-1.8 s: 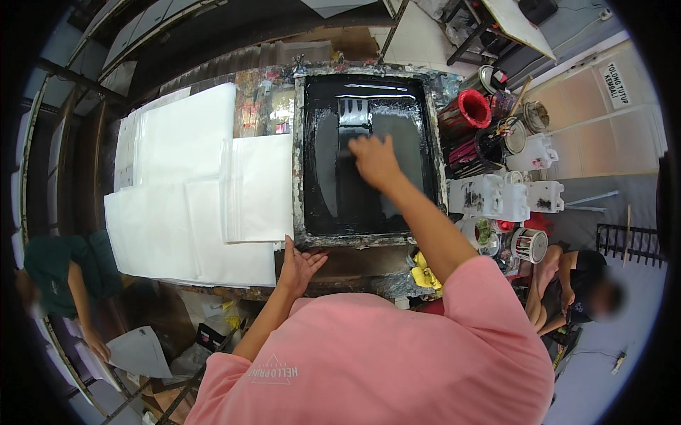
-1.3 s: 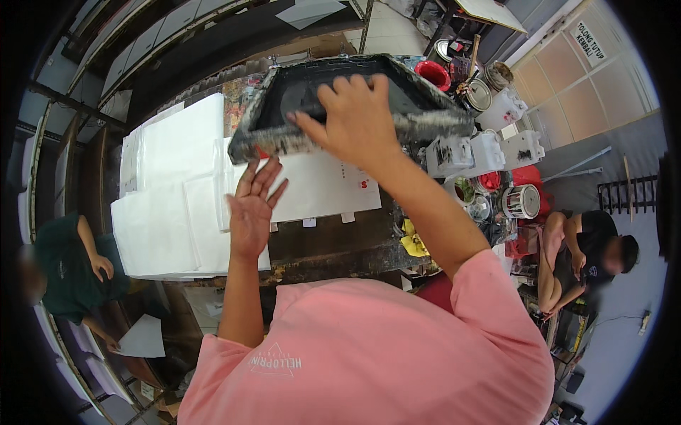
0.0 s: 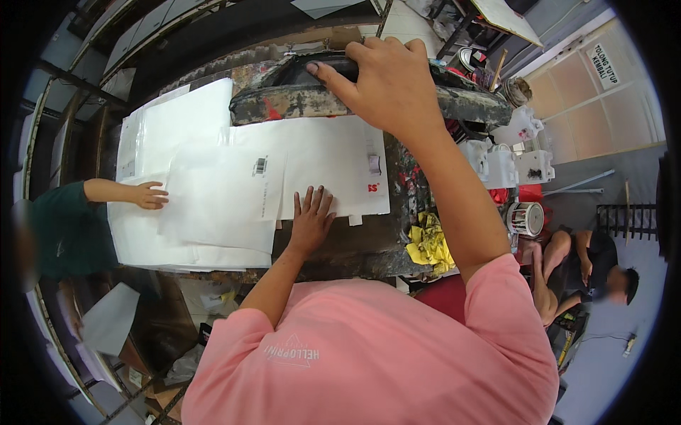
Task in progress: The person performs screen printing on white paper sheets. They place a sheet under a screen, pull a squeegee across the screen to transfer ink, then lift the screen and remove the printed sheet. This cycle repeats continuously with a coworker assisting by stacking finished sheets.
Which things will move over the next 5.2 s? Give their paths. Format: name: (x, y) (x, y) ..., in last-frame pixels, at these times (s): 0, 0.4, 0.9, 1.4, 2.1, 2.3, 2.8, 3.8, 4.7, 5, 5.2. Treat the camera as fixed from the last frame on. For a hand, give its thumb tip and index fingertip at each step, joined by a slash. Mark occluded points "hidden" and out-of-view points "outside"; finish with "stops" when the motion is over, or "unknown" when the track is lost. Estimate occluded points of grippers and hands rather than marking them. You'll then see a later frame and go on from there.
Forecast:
ink-stained screen printing frame: (362, 90) (352, 86) (345, 89) (363, 93) (368, 96) (369, 93) (368, 92) (356, 138) (363, 93) (343, 76) (355, 86)
small black squeegee: (372, 66) (366, 61) (366, 71) (372, 70) (369, 74) (370, 72) (369, 69) (348, 115) (377, 70) (373, 49) (374, 62)
white sheet with barcode print: (325, 168) (325, 168) (291, 174) (301, 173) (304, 176) (305, 173) (306, 172) (306, 172) (306, 172) (286, 156) (290, 172)
left hand: (330, 215)/(328, 195) (327, 196)/(316, 177) (245, 181)/(236, 178) (234, 183)/(226, 179) (241, 183)/(221, 167) (243, 180)/(224, 164) (249, 172)/(224, 155) (282, 210)/(311, 223) (294, 218)/(263, 197) (299, 211)/(263, 192) (292, 205)/(258, 192)
right hand: (314, 74)/(355, 60) (319, 70)/(360, 56) (322, 77)/(360, 68) (319, 80)/(357, 67) (318, 83)/(354, 71) (318, 81)/(353, 69) (317, 78)/(354, 68) (346, 129)/(339, 119) (322, 80)/(364, 70) (330, 53)/(355, 41) (330, 65)/(362, 56)

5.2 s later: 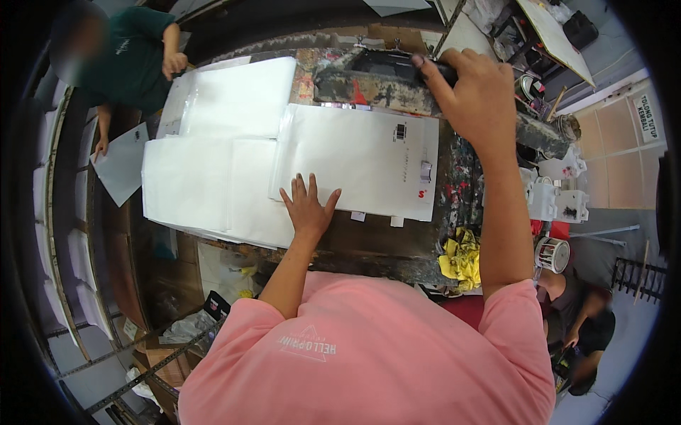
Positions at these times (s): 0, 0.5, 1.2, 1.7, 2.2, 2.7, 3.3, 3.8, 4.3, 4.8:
ink-stained screen printing frame: (436, 93) (434, 108) (445, 95) (444, 103) (444, 109) (415, 141) (412, 141) (436, 125) (421, 79) (441, 106)
small black squeegee: (458, 74) (451, 91) (459, 71) (454, 77) (452, 89) (413, 191) (410, 118) (441, 124) (454, 62) (446, 86)
white sheet with barcode print: (356, 161) (350, 181) (138, 121) (138, 121) (138, 121) (138, 121) (138, 121) (138, 121) hidden hidden
white sheet with barcode print: hidden hidden (371, 164) (371, 164) (371, 164) (371, 164) (371, 164) (371, 164) (355, 161) (313, 154)
left hand: (337, 194)/(306, 175) (340, 197)/(307, 178) (369, 207)/(373, 188) (388, 210)/(386, 189) (389, 205)/(386, 182) (309, 194)/(340, 205) (318, 199)/(345, 211) (302, 186)/(335, 167) (340, 210)/(304, 183) (273, 173)/(245, 161)
right hand: (418, 67)/(446, 66) (413, 85)/(443, 84) (410, 67)/(442, 61) (414, 71)/(446, 71) (408, 85)/(442, 80) (402, 206)/(400, 187) (406, 134)/(401, 122) (398, 132)/(429, 118) (416, 55)/(442, 51) (401, 85)/(436, 77)

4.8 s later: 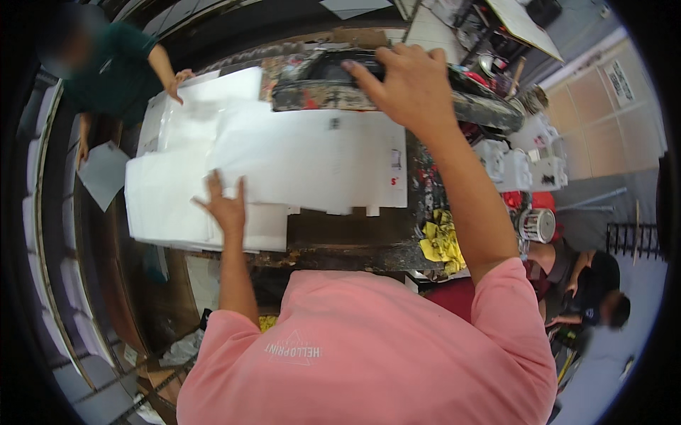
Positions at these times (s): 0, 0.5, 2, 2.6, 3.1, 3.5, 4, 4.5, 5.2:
ink-stained screen printing frame: (392, 87) (389, 81) (379, 131) (383, 130) (380, 137) (382, 131) (396, 91) (383, 70) (389, 83)
small black squeegee: (394, 68) (395, 59) (372, 77) (384, 184) (378, 136) (382, 155) (403, 77) (401, 53) (401, 63)
white sheet with barcode print: (285, 157) (111, 128) (111, 128) (111, 128) (111, 128) (111, 128) hidden hidden hidden
white sheet with barcode print: hidden (293, 157) (293, 157) (293, 157) (293, 157) (293, 157) (293, 157) (320, 150) (118, 88)
left hand: (248, 177)/(220, 169) (362, 203)/(360, 181) (304, 213)/(322, 216) (298, 197)/(319, 203) (302, 201)/(320, 212) (300, 201)/(322, 206) (311, 182)/(293, 157) (318, 188)/(285, 167) (356, 203)/(357, 184)
right hand: (350, 72)/(385, 62) (349, 64)/(385, 56) (372, 86)/(364, 74) (378, 198)/(370, 184) (371, 144)/(364, 133) (375, 166)/(371, 154) (355, 86)/(387, 79) (360, 51)/(395, 49) (356, 67)/(393, 60)

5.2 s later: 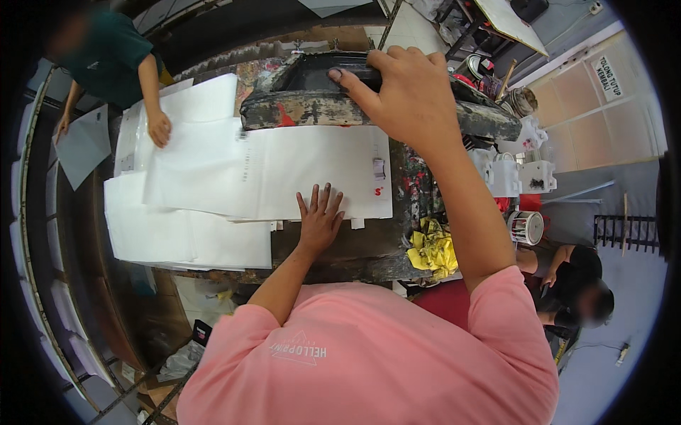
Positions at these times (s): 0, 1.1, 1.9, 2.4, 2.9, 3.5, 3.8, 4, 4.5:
ink-stained screen printing frame: (375, 98) (362, 139) (367, 133) (378, 104) (369, 93) (379, 100) (372, 93) (383, 97) (363, 139)
small black squeegee: (388, 74) (366, 195) (368, 189) (387, 88) (384, 67) (385, 74) (383, 69) (382, 73) (365, 195)
white sheet with barcode print: (317, 172) (317, 172) (317, 172) (317, 172) (303, 170) (205, 172) stops
left hand: (340, 214)/(340, 195) (275, 208)/(302, 222) (271, 212)/(308, 215) (296, 220)/(266, 197) (296, 190)/(265, 172) (337, 213)/(338, 194) (343, 214)/(342, 193) (341, 204)/(332, 181) (273, 208)/(307, 215)
right hand: (337, 82)/(378, 69) (365, 207)/(355, 190) (352, 202)/(360, 180) (332, 98)/(373, 84) (336, 74)/(375, 66) (330, 85)/(372, 71) (331, 81)/(373, 68) (329, 86)/(369, 68) (362, 208)/(356, 196)

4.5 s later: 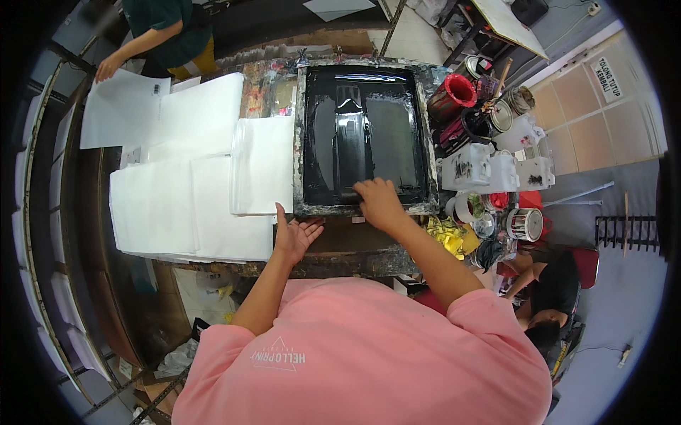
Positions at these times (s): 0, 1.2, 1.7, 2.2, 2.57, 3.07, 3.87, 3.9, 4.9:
ink-stained screen printing frame: (364, 136) (378, 109) (362, 80) (381, 96) (376, 87) (371, 89) (363, 139) (362, 139) (371, 121)
small black squeegee: (366, 190) (386, 102) (387, 56) (384, 75) (383, 64) (385, 66) (367, 205) (367, 205) (383, 154)
white sheet with barcode print: (277, 166) (277, 166) (309, 164) (271, 170) (243, 145) stops
left hand: (276, 202)/(309, 210) (273, 183)/(286, 161) (302, 217)/(266, 196) (216, 176)/(194, 162) (344, 210)/(342, 189) (345, 209)/(343, 189) (281, 205)/(308, 221) (282, 205)/(308, 221) (249, 196)/(294, 186)
right hand: (363, 202)/(357, 191) (340, 117)/(371, 103) (343, 60)/(377, 55) (335, 83)/(372, 74) (338, 70)/(376, 60) (339, 69)/(371, 57) (364, 218)/(357, 201) (364, 219)/(356, 202) (349, 167)/(371, 146)

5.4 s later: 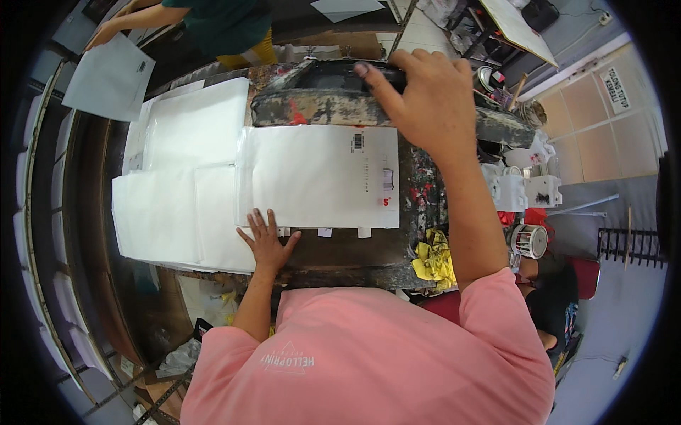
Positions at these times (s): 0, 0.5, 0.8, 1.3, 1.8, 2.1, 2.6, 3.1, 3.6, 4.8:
ink-stained screen printing frame: (388, 101) (399, 115) (399, 116) (391, 106) (393, 107) (397, 111) (402, 113) (400, 115) (382, 112) (371, 145)
small black squeegee: (410, 74) (405, 89) (405, 88) (405, 78) (407, 83) (407, 83) (403, 83) (402, 83) (406, 89) (367, 85)
white sheet with barcode print: (319, 177) (336, 203) (321, 213) (239, 30) (239, 30) (239, 30) (239, 30) (239, 30) (239, 30) hidden
stack of white sheets with red logo: (318, 180) (318, 180) (318, 180) (318, 180) (319, 179) (318, 180) (319, 179) (322, 179) (319, 175) (273, 175)
left hand: (297, 233)/(268, 210) (304, 222)/(268, 201) (269, 179)/(245, 161) (338, 221)/(337, 206) (266, 179)/(245, 167) (254, 182)/(234, 171) (250, 182)/(245, 167) (256, 183)/(247, 167) (254, 190)/(237, 169) (302, 233)/(325, 232)
right hand: (360, 77)/(398, 71) (357, 93)/(392, 83) (356, 92)/(389, 81) (358, 83)/(395, 71) (359, 86)/(388, 68) (358, 87)/(385, 66) (354, 83)/(392, 80) (356, 85)/(393, 78) (364, 90)/(392, 78) (366, 95)/(358, 83)

